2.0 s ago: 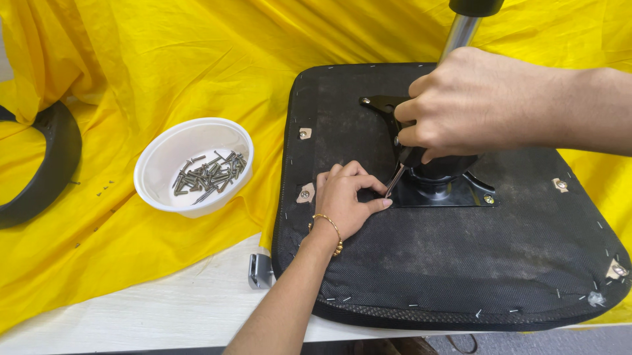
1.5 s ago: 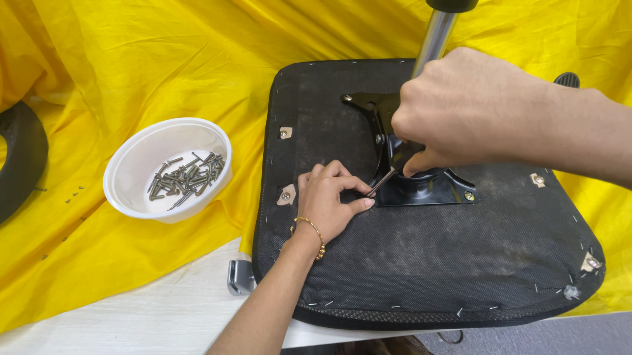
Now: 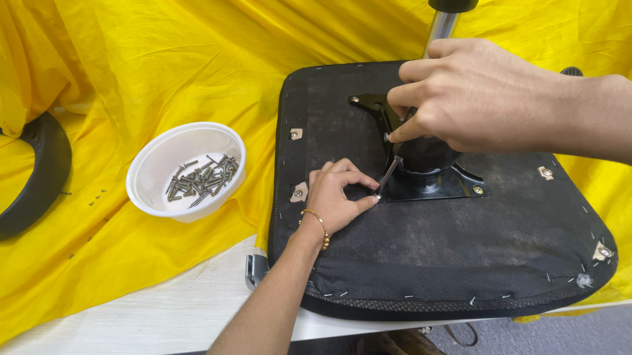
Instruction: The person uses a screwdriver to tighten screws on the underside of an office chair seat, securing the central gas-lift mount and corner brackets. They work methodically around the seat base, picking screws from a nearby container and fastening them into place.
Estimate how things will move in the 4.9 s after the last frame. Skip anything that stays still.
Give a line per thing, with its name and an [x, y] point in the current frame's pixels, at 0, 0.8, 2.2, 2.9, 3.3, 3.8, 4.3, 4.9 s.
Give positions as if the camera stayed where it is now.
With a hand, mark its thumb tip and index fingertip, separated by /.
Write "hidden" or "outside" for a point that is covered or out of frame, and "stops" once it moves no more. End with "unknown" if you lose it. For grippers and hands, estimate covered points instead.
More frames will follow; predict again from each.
black-handled screwdriver: [403, 149] [395, 147] [396, 142] [392, 150] [393, 150] [398, 156] [405, 159] [388, 167]
right hand: [435, 134]/[394, 135] [433, 135]/[386, 139] [433, 133]/[394, 134] [427, 143]/[384, 141] [429, 141]/[388, 139] [424, 149]/[418, 133] [424, 179]/[443, 139] [398, 174]/[419, 120]

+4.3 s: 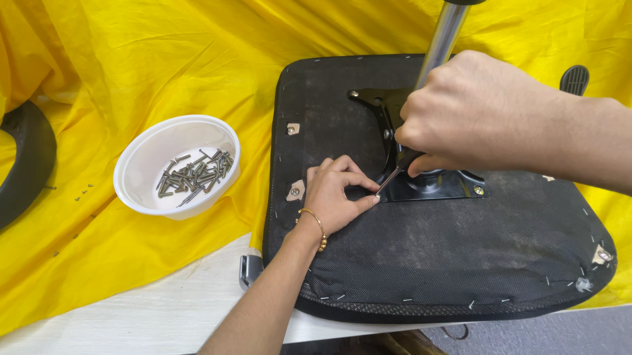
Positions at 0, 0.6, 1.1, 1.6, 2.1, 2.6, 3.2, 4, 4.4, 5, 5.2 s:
black-handled screwdriver: [408, 158] [390, 166] [397, 158] [389, 161] [406, 165] [401, 150] [400, 148] [386, 177] [472, 157] [544, 157] [531, 158]
right hand: [427, 180]/[448, 138] [400, 174]/[423, 117] [417, 171]/[427, 131] [398, 163]/[429, 137] [415, 167]/[460, 153] [422, 156]/[403, 138] [409, 170]/[430, 125] [396, 181]/[429, 136] [489, 168]/[492, 152] [578, 168]/[541, 154] [574, 151]/[528, 156]

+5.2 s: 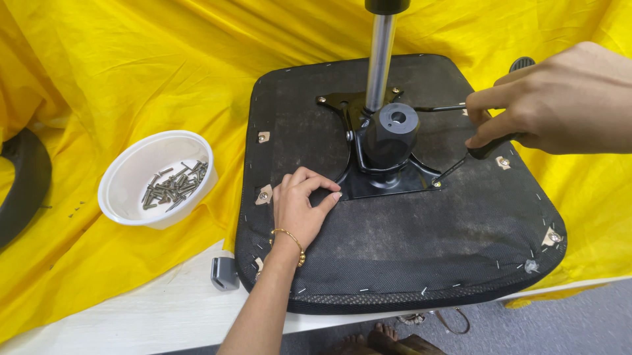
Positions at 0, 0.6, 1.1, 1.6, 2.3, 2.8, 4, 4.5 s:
black-handled screwdriver: [481, 148] [482, 151] [482, 147] [474, 145] [460, 149] [443, 136] [469, 136] [465, 154]
left hand: [338, 196]/[335, 191] [334, 201]/[331, 195] [331, 199]/[329, 193] [418, 193]/[343, 135] [417, 192]/[357, 150] [411, 189]/[355, 148] [410, 191]/[354, 151] [409, 194]/[355, 164]
right hand: [517, 139]/[479, 146] [531, 131]/[475, 151] [522, 129]/[476, 146] [510, 132]/[463, 137] [491, 140]/[505, 125] [440, 139]/[427, 117] [481, 65]/[481, 95] [482, 88]/[465, 117]

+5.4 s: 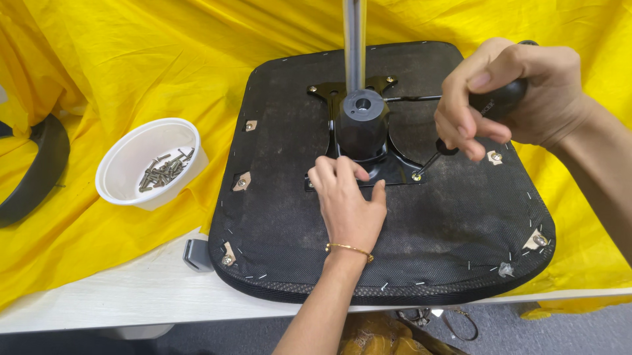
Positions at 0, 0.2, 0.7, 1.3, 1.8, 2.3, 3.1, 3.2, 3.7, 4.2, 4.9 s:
black-handled screwdriver: [450, 144] [451, 134] [447, 134] [453, 119] [452, 115] [465, 122] [472, 131] [474, 131] [460, 146] [456, 158] [433, 129]
left hand: [383, 184]/[361, 174] [397, 198]/[387, 165] [391, 193]/[393, 178] [414, 187]/[412, 148] [428, 185]/[423, 164] [430, 185]/[424, 166] [429, 183]/[424, 161] [429, 184]/[424, 162] [429, 183]/[423, 162] [429, 183]/[423, 162] [422, 180]/[422, 164]
right hand: [485, 83]/[470, 128] [483, 47]/[468, 101] [490, 49]/[476, 84] [485, 20]/[460, 52] [478, 15]/[491, 58] [542, 8]/[518, 51] [563, 36]/[536, 77] [566, 41]/[540, 78] [535, 66]/[511, 126] [518, 122]/[533, 165] [405, 98]/[404, 146]

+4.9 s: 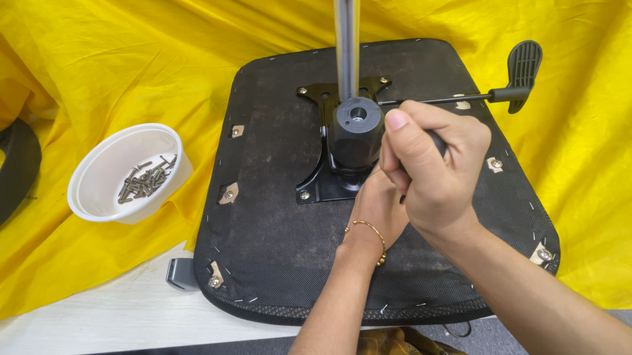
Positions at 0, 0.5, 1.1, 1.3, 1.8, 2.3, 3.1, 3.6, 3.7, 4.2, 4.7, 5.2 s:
black-handled screwdriver: [433, 146] [439, 148] [501, 155] [503, 156] [486, 148] [452, 151] [460, 141] [501, 144] [504, 146] [556, 94] [563, 109] [546, 109]
left hand: [419, 188]/[419, 170] [423, 191]/[418, 172] [425, 187]/[422, 171] [429, 187]/[424, 172] [426, 184]/[424, 169] [425, 187]/[422, 169] [425, 189]/[416, 168] [427, 188]/[422, 167] [425, 185]/[421, 165] [459, 203]/[471, 177] stops
right hand: [401, 112]/[401, 163] [485, 41]/[457, 109] [611, 78]/[571, 120] [578, 66]/[565, 120] [510, 58]/[490, 113] [464, 56]/[454, 119] [531, 21]/[505, 77] [608, 67]/[593, 82] [617, 75]/[603, 90] outside outside/[628, 63] [575, 13]/[600, 61]

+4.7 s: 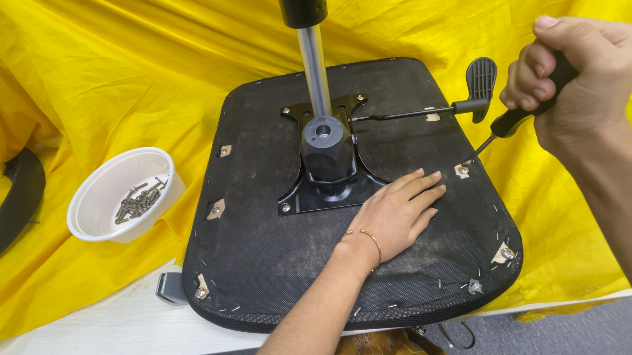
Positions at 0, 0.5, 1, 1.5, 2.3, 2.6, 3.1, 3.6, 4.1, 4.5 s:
black-handled screwdriver: [508, 122] [490, 124] [497, 121] [489, 113] [507, 118] [498, 127] [482, 121] [498, 118] [490, 124] [501, 123]
right hand: [546, 24]/[556, 80] [501, 40]/[529, 80] [547, 11]/[530, 64] [563, 16]/[547, 64] [561, 11]/[553, 69] [548, 21]/[533, 85] [498, 36]/[498, 84] [532, 30]/[539, 77] [547, 29]/[529, 73] [560, 29]/[537, 86]

